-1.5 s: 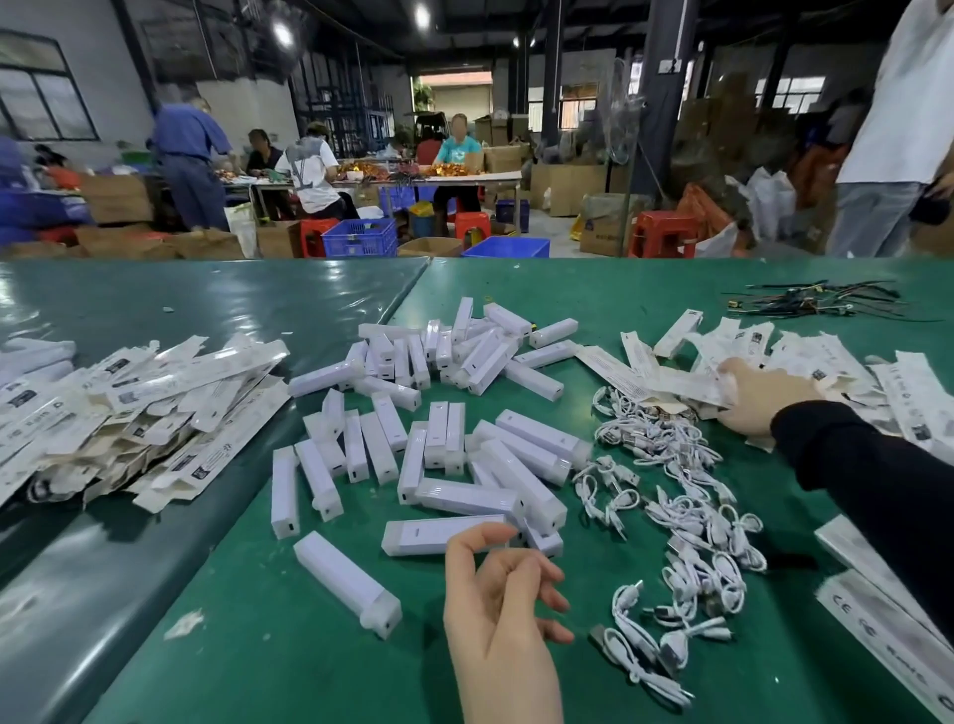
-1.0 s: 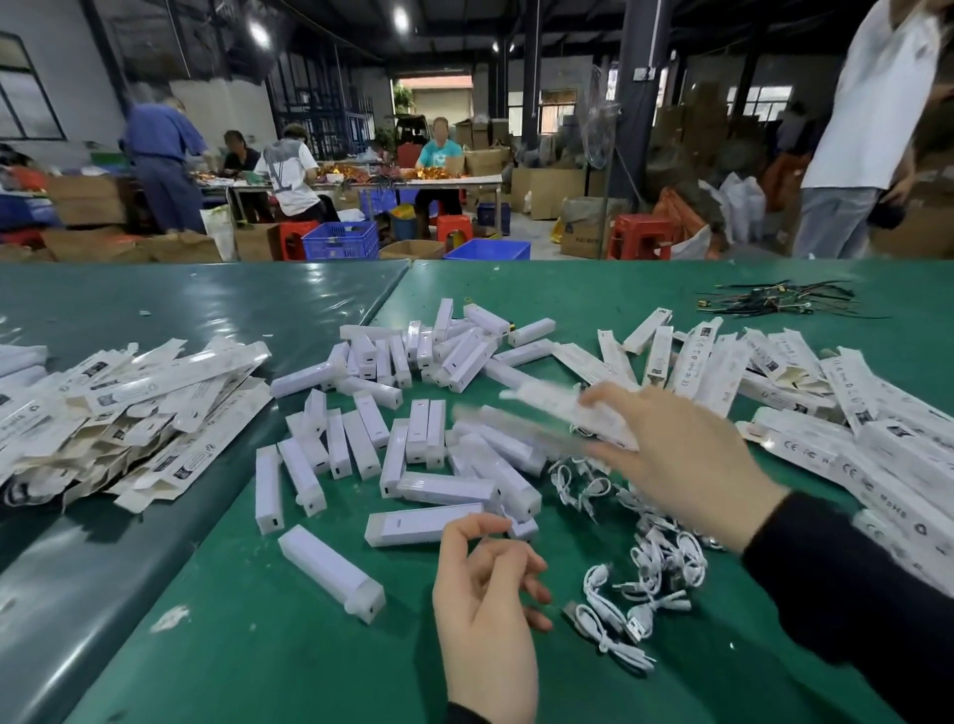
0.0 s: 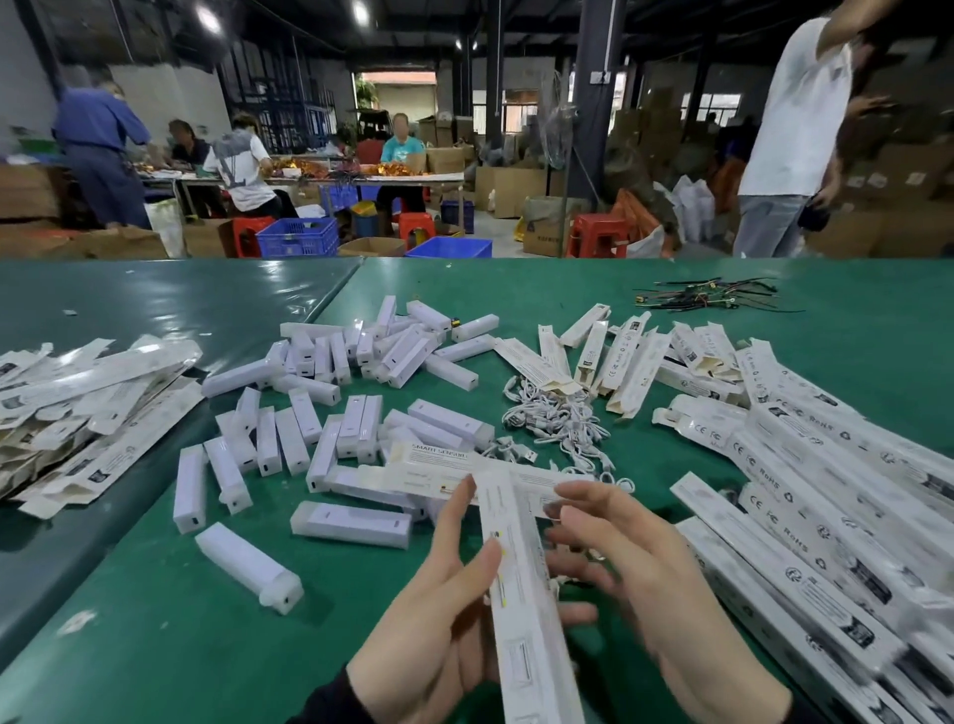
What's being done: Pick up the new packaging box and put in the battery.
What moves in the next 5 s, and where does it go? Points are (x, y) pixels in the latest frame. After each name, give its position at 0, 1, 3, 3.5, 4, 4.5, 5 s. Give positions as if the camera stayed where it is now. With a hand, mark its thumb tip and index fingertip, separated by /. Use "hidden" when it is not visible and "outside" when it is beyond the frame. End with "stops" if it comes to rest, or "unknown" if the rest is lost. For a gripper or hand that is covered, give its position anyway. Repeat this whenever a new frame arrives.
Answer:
long white printed packaging box: (522, 597) (525, 625) (517, 664) (478, 652) (429, 498) (387, 520) (375, 564)
long white printed packaging box: (470, 478) (470, 478) (470, 478) (470, 478) (470, 478) (470, 478) (500, 455)
white rectangular battery: (400, 443) (400, 443) (400, 443) (400, 443) (406, 448) (412, 453) (418, 458)
left hand: (517, 543)/(488, 470) (580, 676)/(546, 494) (558, 611)/(542, 491) (554, 576)/(573, 557) (386, 479)/(461, 498) (322, 462)/(352, 461) (302, 482)/(353, 479)
right hand: (546, 526)/(547, 511) (542, 537)/(530, 500) (565, 555)/(538, 547) (535, 579)/(521, 551) (540, 526)/(510, 532) (504, 501)/(501, 583) (445, 498)/(454, 470)

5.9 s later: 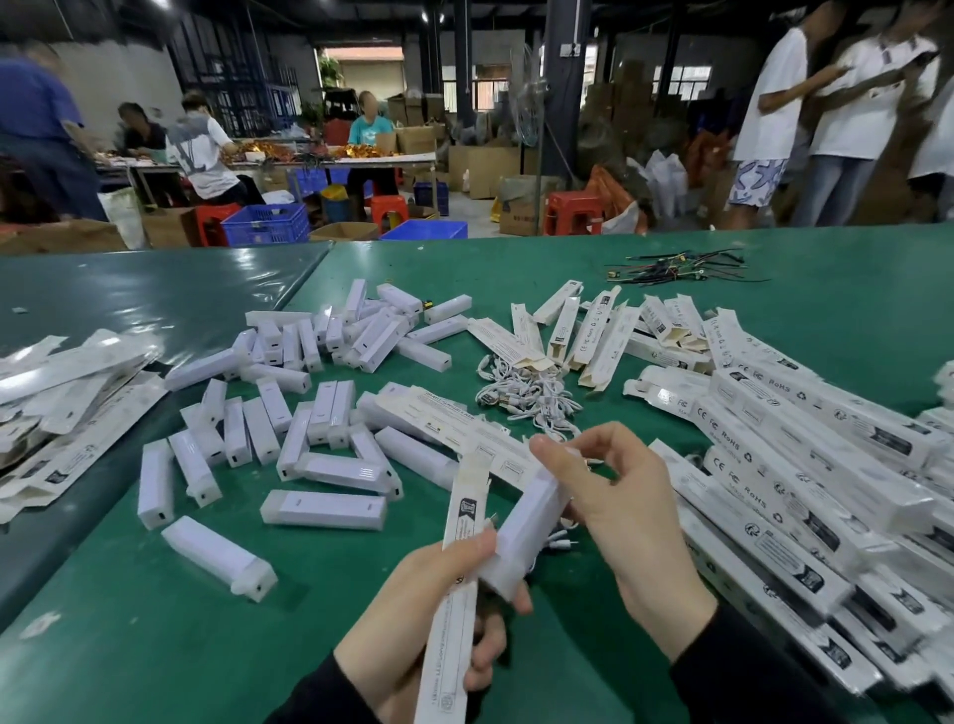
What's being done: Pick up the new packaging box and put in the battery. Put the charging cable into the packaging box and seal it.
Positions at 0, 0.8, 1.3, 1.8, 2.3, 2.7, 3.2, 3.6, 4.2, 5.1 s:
long white printed packaging box: (453, 605) (470, 633) (450, 619) (431, 606) (423, 612) (439, 622) (431, 625) (427, 619) (418, 618) (466, 643)
white rectangular battery: (529, 522) (565, 457) (555, 471) hidden hidden hidden hidden hidden hidden hidden
coiled white charging cable: hidden hidden hidden (529, 543) (525, 526) (510, 570) (483, 549) (483, 541) (472, 546) (514, 515)
left hand: (505, 539)/(521, 600) (511, 541)/(546, 601) unknown
right hand: (532, 440)/(559, 455) (605, 404)/(595, 399) (584, 436)/(562, 402) (543, 510)/(532, 520) (541, 509)/(533, 509) (497, 531)/(477, 524) (465, 587)/(452, 525) (474, 555)/(457, 512) (474, 574)/(464, 490) (526, 493)/(513, 476)

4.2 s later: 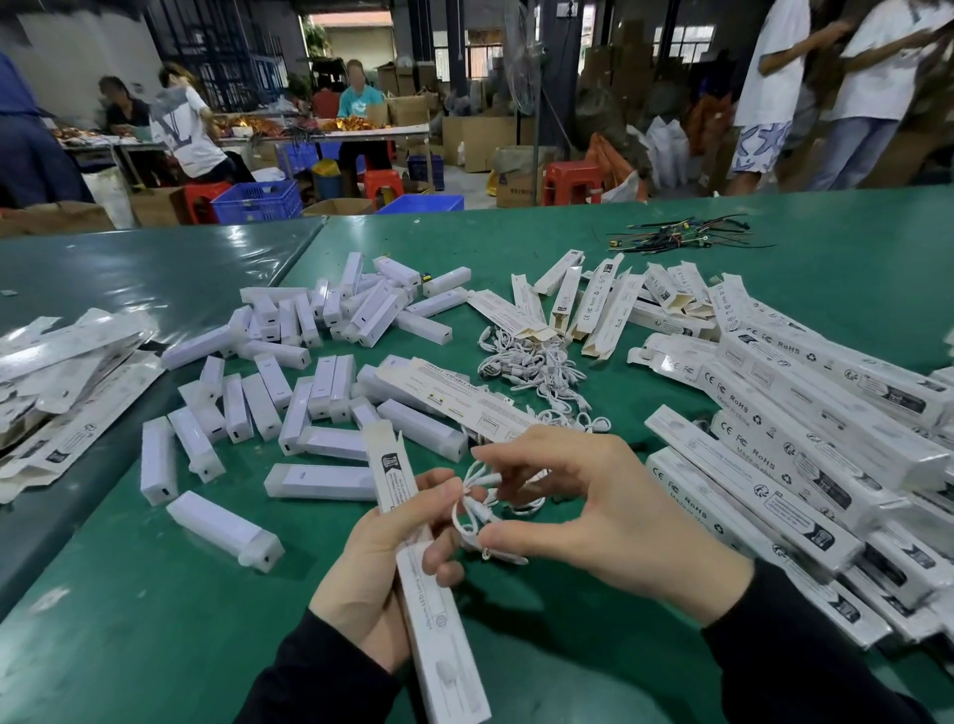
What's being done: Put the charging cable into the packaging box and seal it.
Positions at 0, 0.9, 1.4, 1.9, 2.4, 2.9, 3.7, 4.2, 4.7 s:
long white printed packaging box: (425, 582) (473, 604) (484, 624) (463, 614) (496, 624) (475, 599) (493, 602) (476, 600) (488, 617)
coiled white charging cable: (477, 511) (520, 478) (534, 485) hidden hidden hidden hidden hidden hidden
left hand: (468, 497)/(462, 478) (555, 619)/(559, 594) (582, 639)/(578, 620) (498, 473)/(537, 503) (534, 518)/(535, 473) (491, 478)/(483, 469) (519, 505)/(498, 482) (545, 541)/(488, 469) (522, 510)/(511, 491)
right hand: (479, 538)/(468, 456) (532, 456)/(518, 441) (530, 514)/(536, 491) (497, 463)/(495, 490) (492, 490)/(495, 525) (488, 483)/(493, 467) (487, 465)/(482, 479) (489, 474)/(503, 483) (499, 475)/(494, 514)

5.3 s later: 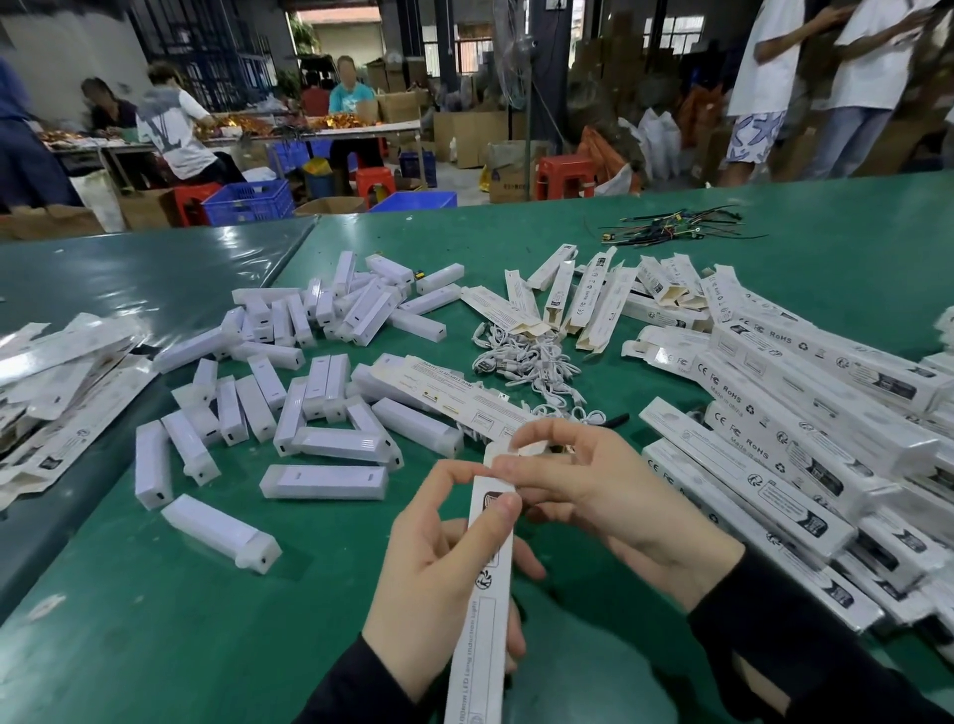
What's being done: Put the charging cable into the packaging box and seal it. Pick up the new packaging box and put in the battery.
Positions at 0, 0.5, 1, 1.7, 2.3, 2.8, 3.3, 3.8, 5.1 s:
long white printed packaging box: (483, 605) (485, 608) (485, 602) (422, 510) (725, 442) (744, 446) stops
long white printed packaging box: (464, 400) (464, 400) (464, 400) (464, 400) (464, 400) (451, 392) (415, 485) (482, 544) (523, 575)
left hand: (516, 504)/(508, 491) (519, 510)/(507, 501) (514, 511)/(474, 490) (377, 448)/(388, 434) (355, 458)/(396, 459) (369, 468)/(398, 473) (390, 449)/(419, 433) (539, 538)/(489, 492) (498, 498)/(473, 413)
right hand: (487, 470)/(494, 460) (492, 459)/(477, 468) (489, 473)/(469, 473) (441, 555)/(424, 504) (633, 410)/(633, 378) (498, 400)/(486, 380) (453, 505)/(430, 485) (487, 471)/(497, 416) (497, 454)/(469, 446)

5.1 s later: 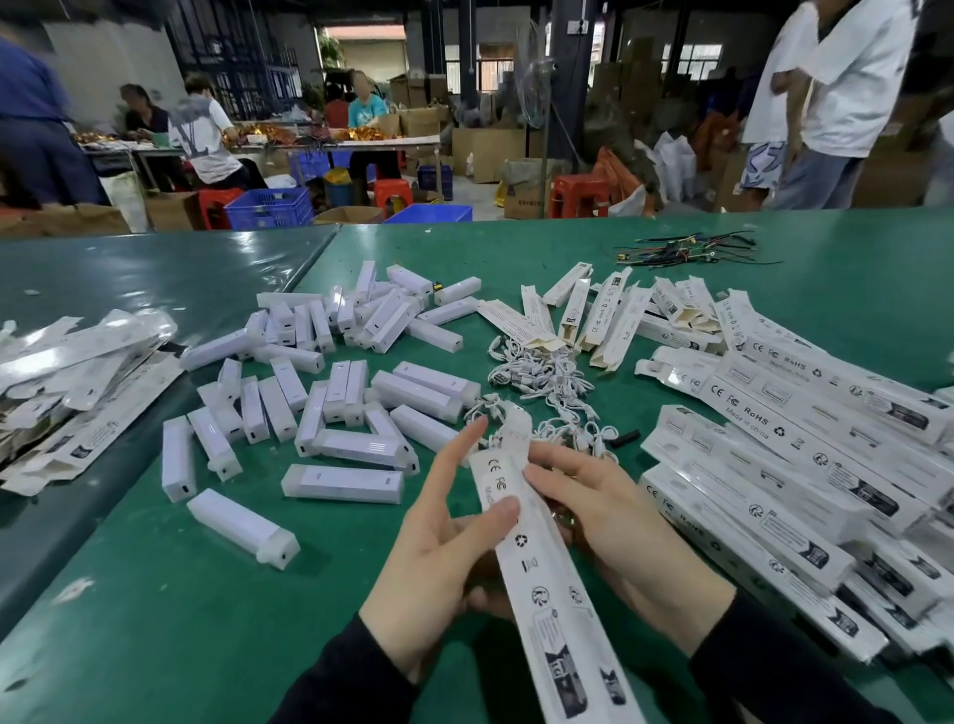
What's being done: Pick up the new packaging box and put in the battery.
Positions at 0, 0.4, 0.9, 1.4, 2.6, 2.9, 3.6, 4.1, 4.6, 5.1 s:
long white printed packaging box: (547, 582) (546, 598) (556, 584) (545, 589) (559, 608) (557, 610) (516, 608) (475, 470) (401, 462) (424, 481)
white rectangular battery: (426, 430) (426, 430) (426, 430) (426, 430) (426, 430) (426, 430) (426, 430) (426, 430) (426, 430) (470, 422)
left hand: (520, 508)/(496, 424) (556, 569)/(486, 434) (537, 506)/(497, 438) (545, 542)/(505, 457) (570, 577)/(553, 510) (560, 561)/(555, 512) (530, 533)/(506, 474) (506, 518)/(480, 432) (384, 439)/(439, 470) (403, 445)/(469, 456)
right hand: (518, 465)/(492, 457) (500, 490)/(485, 520) (517, 473)/(483, 484) (511, 474)/(479, 474) (541, 444)/(524, 455) (523, 465)/(501, 479) (526, 470)/(507, 477) (540, 447)/(518, 457) (451, 461)/(464, 424) (498, 412)/(504, 411)

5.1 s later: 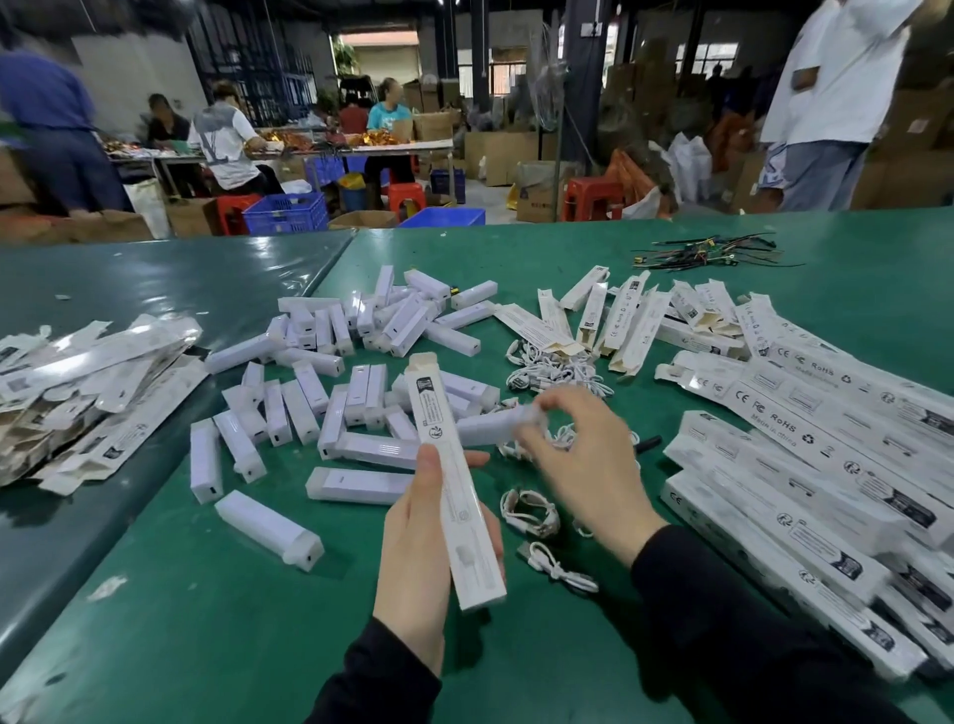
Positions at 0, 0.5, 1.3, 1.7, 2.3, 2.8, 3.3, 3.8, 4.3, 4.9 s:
long white printed packaging box: (452, 485) (521, 536) (539, 576) (533, 618) (528, 623) (529, 631) (538, 661) (516, 629) (529, 619) (552, 611)
white rectangular battery: (496, 427) (673, 435) (680, 445) (735, 522) (762, 510) (753, 526) (763, 569) (712, 500) (715, 500) (682, 436)
left hand: (431, 449)/(493, 460) (566, 508)/(553, 511) (584, 592)/(565, 477) (576, 648)/(586, 569) (574, 628)/(596, 568) (572, 643)/(599, 588) (570, 680)/(606, 618) (568, 636)/(597, 590) (580, 571)/(591, 575) (573, 542)/(599, 540)
right hand: (520, 417)/(526, 416) (689, 370)/(641, 380) (654, 438)/(629, 418) (668, 509)/(659, 513) (739, 520)/(721, 506) (712, 533)/(717, 527) (730, 573)/(730, 566) (669, 509)/(691, 502) (632, 522)/(668, 507) (684, 391)/(670, 373)

